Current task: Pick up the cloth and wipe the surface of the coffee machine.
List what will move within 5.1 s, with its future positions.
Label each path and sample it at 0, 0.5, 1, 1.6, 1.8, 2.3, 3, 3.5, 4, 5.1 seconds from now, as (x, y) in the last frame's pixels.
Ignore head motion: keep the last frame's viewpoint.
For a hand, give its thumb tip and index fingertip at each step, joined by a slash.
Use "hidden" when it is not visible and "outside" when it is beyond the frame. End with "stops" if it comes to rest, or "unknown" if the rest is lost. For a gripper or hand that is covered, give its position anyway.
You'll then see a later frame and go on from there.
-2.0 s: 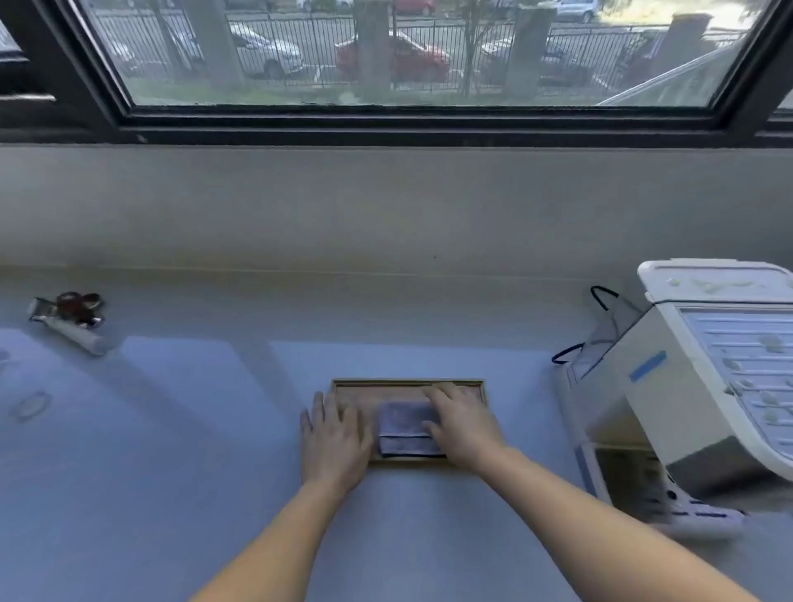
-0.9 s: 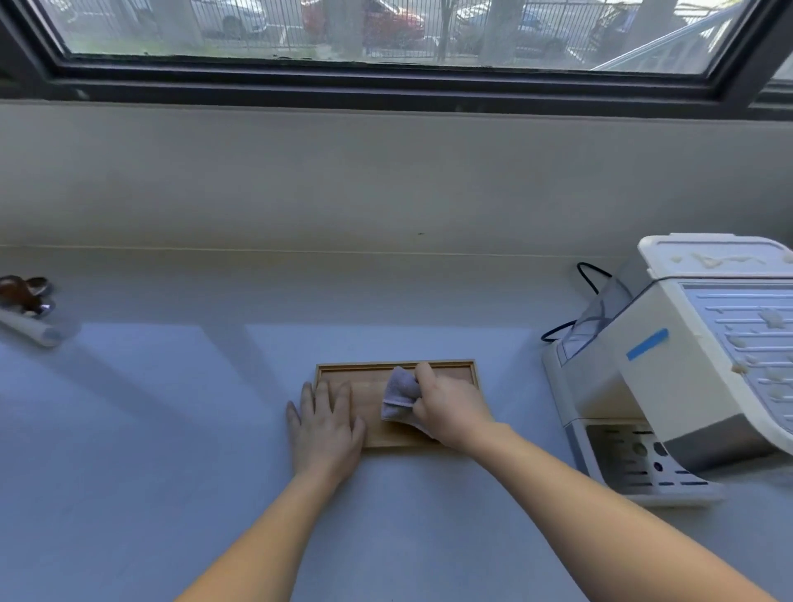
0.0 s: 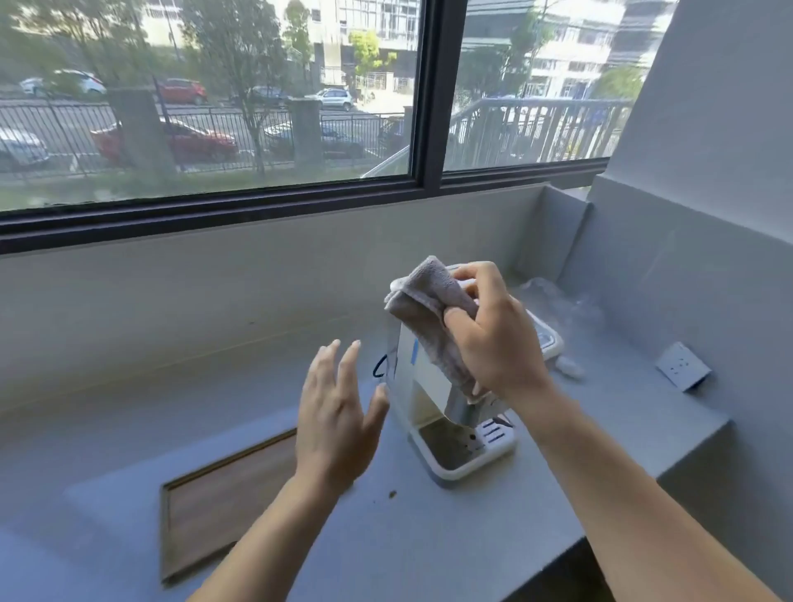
grey cloth: (431, 317) (545, 308) (541, 305) (552, 312) (549, 309) (532, 312) (521, 337) (509, 293) (496, 295) (496, 308)
left hand: (378, 386)/(352, 346) (494, 359)/(444, 335) (502, 372)/(496, 366) (507, 366)/(499, 365) (507, 366)/(499, 365) (503, 362)/(498, 368) (499, 366)/(497, 370) (496, 364)/(497, 368) (499, 367)/(499, 369) (502, 368)/(501, 369)
right hand: (453, 309)/(454, 277) (546, 298)/(539, 271) (532, 317)/(523, 304) (548, 318)/(547, 323) (541, 308)/(546, 315) (535, 318)/(521, 311) (526, 345)/(528, 352) (513, 294)/(509, 296) (489, 303)/(481, 302) (494, 317)/(475, 301)

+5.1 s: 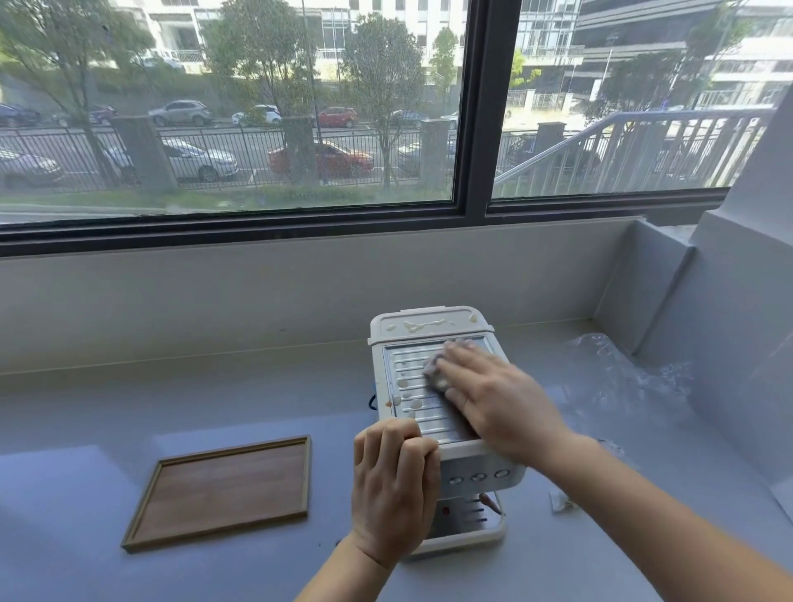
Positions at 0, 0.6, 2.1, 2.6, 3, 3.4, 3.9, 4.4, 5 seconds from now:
grey cloth: (440, 372) (420, 409) (379, 392) (439, 359) (471, 355) (467, 340) (470, 323) (473, 329) (458, 332)
left hand: (432, 447)/(430, 448) (430, 450)/(431, 450) (426, 451)/(431, 452) (427, 443)/(426, 454) (438, 391)/(423, 381) (463, 395)/(436, 355) (464, 393)/(438, 348) (474, 386)/(437, 351) (472, 388)/(434, 349)
right hand: (446, 381)/(438, 357) (443, 422)/(425, 408) (394, 391)/(379, 390) (452, 369)/(438, 354) (484, 369)/(469, 352) (475, 350)/(462, 335) (473, 335)/(466, 327) (473, 321)/(468, 321) (445, 306)/(438, 306)

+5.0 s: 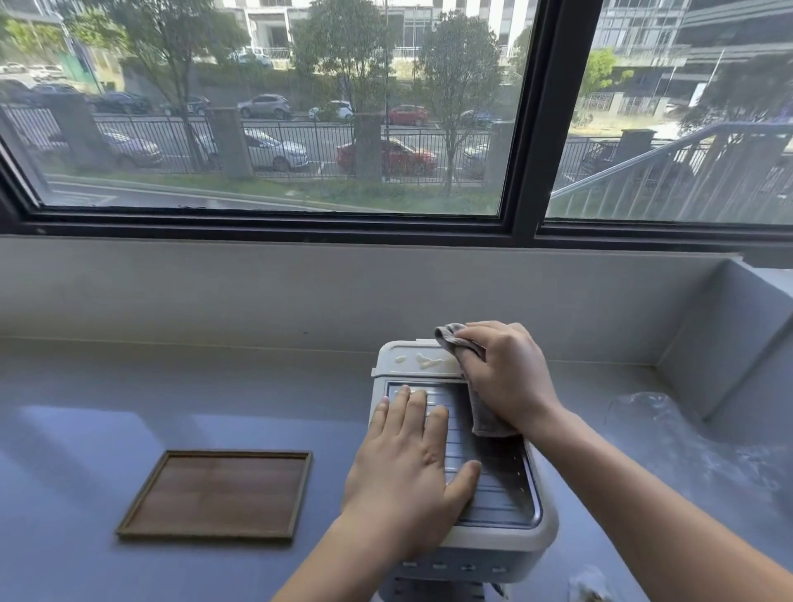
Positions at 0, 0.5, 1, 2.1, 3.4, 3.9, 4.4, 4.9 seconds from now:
grey cloth: (473, 379) (466, 372) (483, 373) (435, 339) (526, 399) (548, 469) (546, 444) (532, 408)
left hand: (475, 456)/(441, 395) (475, 457)/(440, 394) (476, 457)/(443, 396) (474, 458)/(439, 398) (477, 449)/(457, 385) (480, 449)/(465, 384) (478, 432)/(461, 383) (479, 435)/(462, 384)
right hand: (461, 345)/(454, 344) (462, 363)/(457, 359) (492, 373)/(478, 365) (442, 355)/(429, 352) (525, 370)/(505, 360) (558, 469)/(553, 441) (557, 416)/(545, 431) (513, 387)/(512, 379)

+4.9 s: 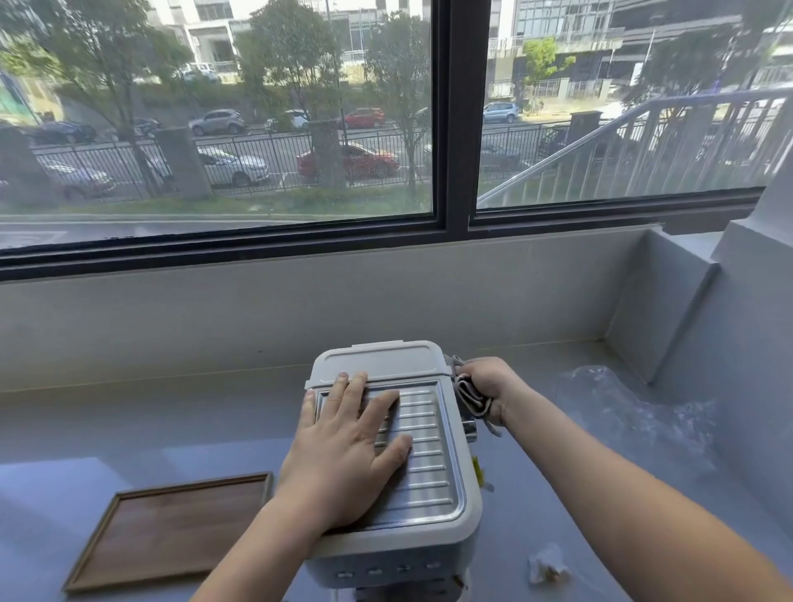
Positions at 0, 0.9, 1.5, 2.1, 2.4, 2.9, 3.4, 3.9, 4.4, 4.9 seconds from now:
grey cloth: (472, 396) (331, 340) (329, 342) (300, 373) (305, 370) (312, 365) (301, 424) (290, 471) (290, 465) (279, 462)
left hand: (404, 433)/(393, 383) (406, 432)/(394, 383) (404, 430)/(393, 383) (244, 323)/(255, 313) (313, 310)/(348, 318) (303, 373)/(307, 355) (287, 424)/(300, 416) (270, 489)/(283, 478) (280, 474)/(289, 467) (270, 479)/(280, 471)
right hand: (453, 378)/(451, 371) (332, 342)/(328, 343) (329, 342)/(333, 347) (304, 361)/(302, 372) (318, 359)/(302, 361) (365, 369)/(360, 351) stops

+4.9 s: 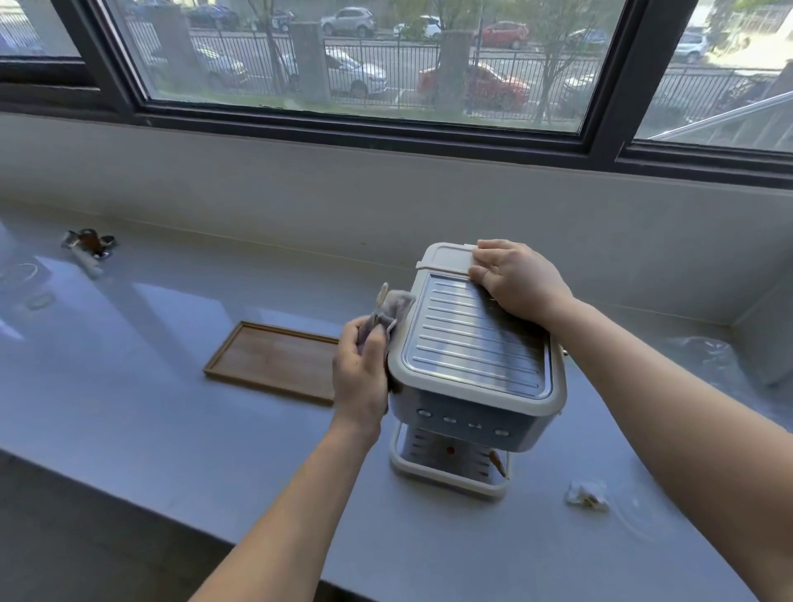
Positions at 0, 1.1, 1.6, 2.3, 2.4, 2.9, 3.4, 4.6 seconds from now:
grey cloth: (388, 317) (344, 417) (376, 426) (413, 486) (418, 499) (515, 527) (491, 498) (451, 447)
left hand: (380, 326)/(387, 325) (341, 392)/(345, 399) (375, 437)/(367, 427) (407, 459)/(431, 470) (410, 475)/(444, 487) (378, 333)/(383, 324) (493, 343)/(500, 311) (491, 339)/(499, 307)
right hand: (472, 267)/(468, 255) (465, 322)/(462, 316) (468, 364)/(466, 371) (398, 494)/(415, 466) (390, 501)/(430, 458) (497, 525)/(517, 491) (494, 529)/(496, 479) (464, 462)/(459, 454)

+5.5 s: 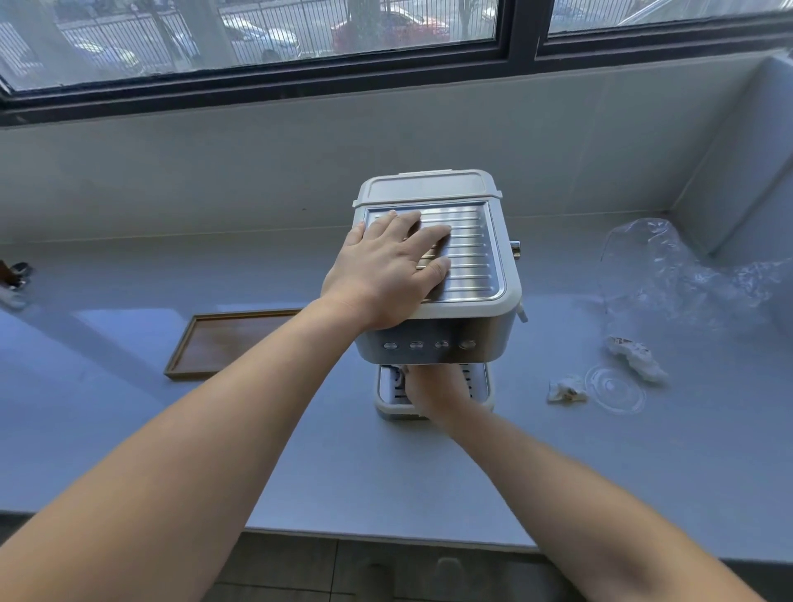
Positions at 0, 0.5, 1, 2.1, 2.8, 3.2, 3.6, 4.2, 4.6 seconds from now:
grey cloth: (401, 375) (448, 379) (381, 386) (501, 394) (496, 392) (497, 389) (494, 430) (433, 438) (394, 438)
left hand: (442, 255)/(444, 227) (441, 256)/(444, 226) (440, 255)/(441, 224) (440, 256)/(445, 225) (443, 257)/(446, 227) (440, 258)/(443, 225) (443, 255)/(444, 226) (363, 271)/(373, 255) (383, 462)/(361, 418)
right hand: (406, 366)/(406, 370) (452, 365)/(450, 361) (388, 398)/(379, 391) (514, 403)/(509, 395) (511, 379)/(496, 372) (513, 414)/(503, 393) (505, 460)/(496, 436) (443, 452)/(439, 443) (404, 449)/(401, 444)

